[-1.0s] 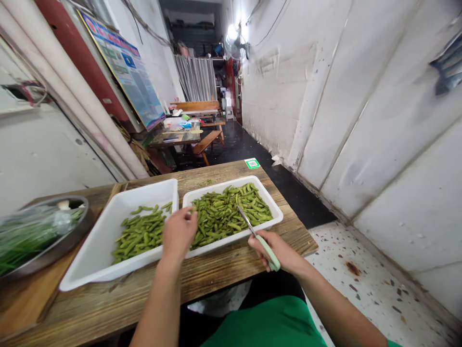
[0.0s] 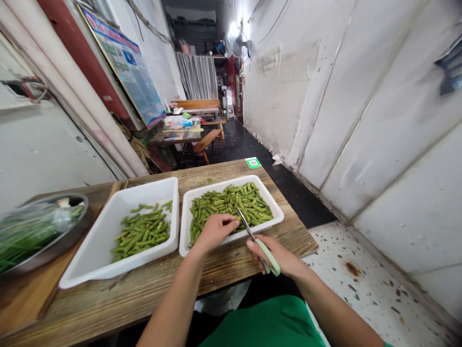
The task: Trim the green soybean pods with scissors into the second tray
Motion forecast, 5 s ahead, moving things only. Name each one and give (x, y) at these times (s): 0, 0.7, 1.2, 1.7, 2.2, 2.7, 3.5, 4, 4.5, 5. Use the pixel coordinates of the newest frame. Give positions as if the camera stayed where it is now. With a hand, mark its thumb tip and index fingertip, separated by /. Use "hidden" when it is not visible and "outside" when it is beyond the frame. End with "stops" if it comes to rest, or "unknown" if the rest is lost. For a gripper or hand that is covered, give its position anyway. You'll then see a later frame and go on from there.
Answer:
scissors with pale green handles: (258, 243) (256, 243) (253, 243) (253, 243) (253, 249) (247, 248) (248, 245) stops
green soybean pod: (235, 221) (227, 214) (233, 218) hidden hidden hidden hidden hidden hidden hidden
green soybean pod: hidden hidden hidden hidden hidden (215, 219) (225, 222) (221, 215) (226, 217) (228, 221)
left hand: (238, 222)/(240, 224) (231, 212)/(227, 217) (238, 217)/(231, 227) (178, 219)/(175, 214) (192, 223)/(196, 222) (219, 217)/(218, 212) (230, 222)/(227, 219) (225, 214)/(222, 211) (229, 216)/(226, 215) (232, 217)/(228, 218)
right hand: (248, 246)/(253, 254) (248, 242)/(251, 255) (244, 241)/(245, 253) (245, 242)/(242, 249) (245, 249)/(244, 256) (239, 250)/(239, 257) (236, 245)/(243, 255) (241, 244)/(244, 254) (241, 243)/(240, 252) (240, 241)/(237, 252)

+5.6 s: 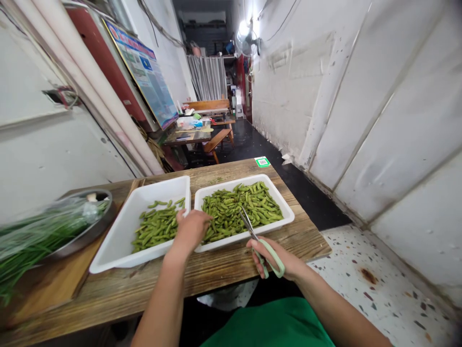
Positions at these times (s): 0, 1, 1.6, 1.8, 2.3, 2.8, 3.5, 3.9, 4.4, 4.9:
green soybean pod: hidden hidden hidden hidden hidden hidden hidden hidden (237, 213) (243, 220)
left hand: (204, 222)/(210, 220) (240, 220)/(239, 218) (243, 221)/(241, 221) (239, 213)/(236, 214) (240, 212)/(232, 218) (240, 212)/(233, 220) (182, 211)/(179, 204) (213, 227)/(213, 230) (237, 212)/(238, 215) (244, 218)/(245, 224)

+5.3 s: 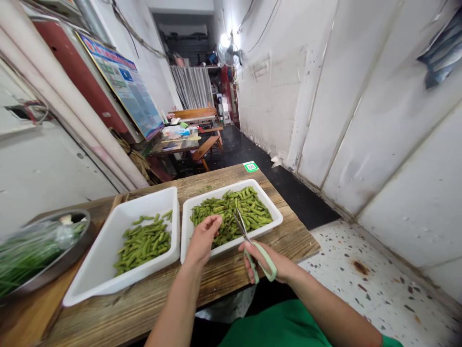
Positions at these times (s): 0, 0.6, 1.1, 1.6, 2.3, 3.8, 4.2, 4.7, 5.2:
green soybean pod: (218, 220) (227, 228) (226, 228) (228, 226) hidden hidden hidden hidden hidden
green soybean pod: hidden hidden hidden hidden hidden (214, 222) (226, 229) hidden hidden
left hand: (224, 219)/(223, 219) (227, 223)/(225, 225) (226, 222)/(225, 226) (224, 223)/(222, 226) (217, 227)/(217, 229) (216, 224)/(213, 221) (227, 226)/(225, 226) (184, 222)/(179, 218) (198, 225)/(200, 227)
right hand: (245, 242)/(240, 253) (239, 245)/(238, 257) (238, 246)/(240, 258) (236, 247)/(239, 258) (243, 249)/(246, 259) (236, 251)/(236, 260) (236, 251)/(237, 258) (241, 249)/(243, 257) (240, 253)/(242, 258)

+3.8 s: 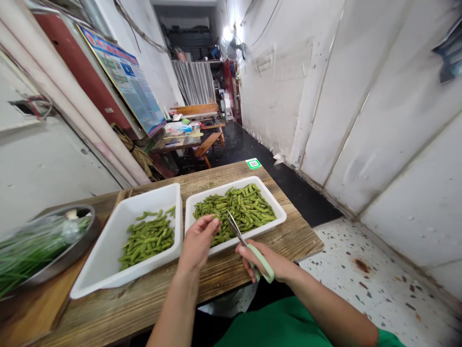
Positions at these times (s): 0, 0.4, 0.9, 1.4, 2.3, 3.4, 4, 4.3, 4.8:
green soybean pod: (217, 219) (229, 226) hidden hidden hidden hidden hidden hidden hidden
green soybean pod: hidden hidden hidden hidden hidden (228, 220) (231, 223) (231, 225) (219, 216)
left hand: (219, 220)/(216, 218) (230, 223)/(228, 223) (187, 218)/(182, 214) (201, 221)/(203, 224) (212, 233)/(217, 230) (228, 218)/(221, 220) (230, 219)/(224, 220) (234, 223)/(227, 223) (227, 218)/(226, 216)
right hand: (240, 248)/(239, 257) (240, 248)/(241, 255) (244, 246)/(247, 254) (244, 251)/(246, 255) (244, 255)/(245, 256) (240, 242)/(239, 251) (243, 241)/(236, 254) (246, 233)/(235, 251) (243, 246)/(243, 253)

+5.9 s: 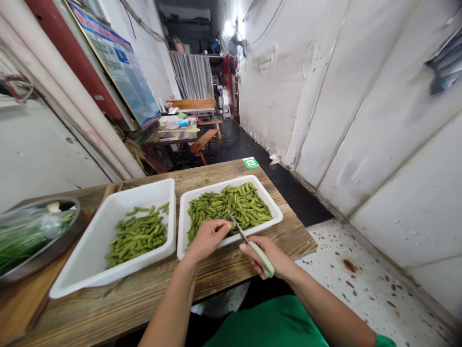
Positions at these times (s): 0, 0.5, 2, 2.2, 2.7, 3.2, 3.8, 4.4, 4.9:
green soybean pod: hidden hidden (218, 214) (225, 217) (220, 218) (226, 221) (223, 212) (223, 221) (229, 225)
left hand: (229, 226)/(232, 229) (196, 221)/(194, 224) (225, 216)/(222, 210) (228, 217)/(226, 213) (223, 215)/(219, 214) (230, 219)/(226, 218) (226, 214)/(222, 211) (230, 219)/(224, 217) (232, 222)/(227, 222)
right hand: (240, 247)/(247, 256) (249, 237)/(244, 247) (241, 252)/(244, 255) (244, 252)/(249, 242) (244, 252)/(249, 237) (243, 251)/(249, 240) (245, 249)/(244, 253) (240, 250)/(241, 256) (240, 249)/(247, 261)

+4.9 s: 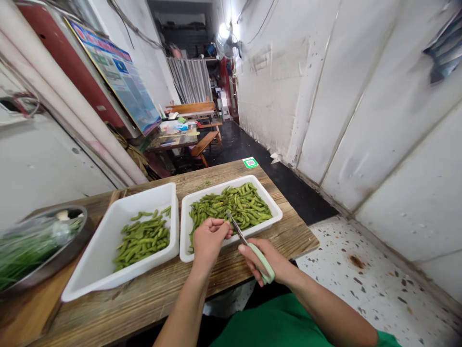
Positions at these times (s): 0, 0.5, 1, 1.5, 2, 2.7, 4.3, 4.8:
scissors with pale green handles: (250, 246) (250, 245) (250, 247) (251, 244) (248, 244) (249, 244) (251, 244) (252, 235)
right hand: (238, 248)/(247, 260) (242, 249)/(241, 253) (242, 252)/(242, 257) (242, 245)/(244, 254) (238, 244)/(240, 255) (240, 247)/(241, 251) (244, 246)/(244, 254) (245, 243)/(251, 251)

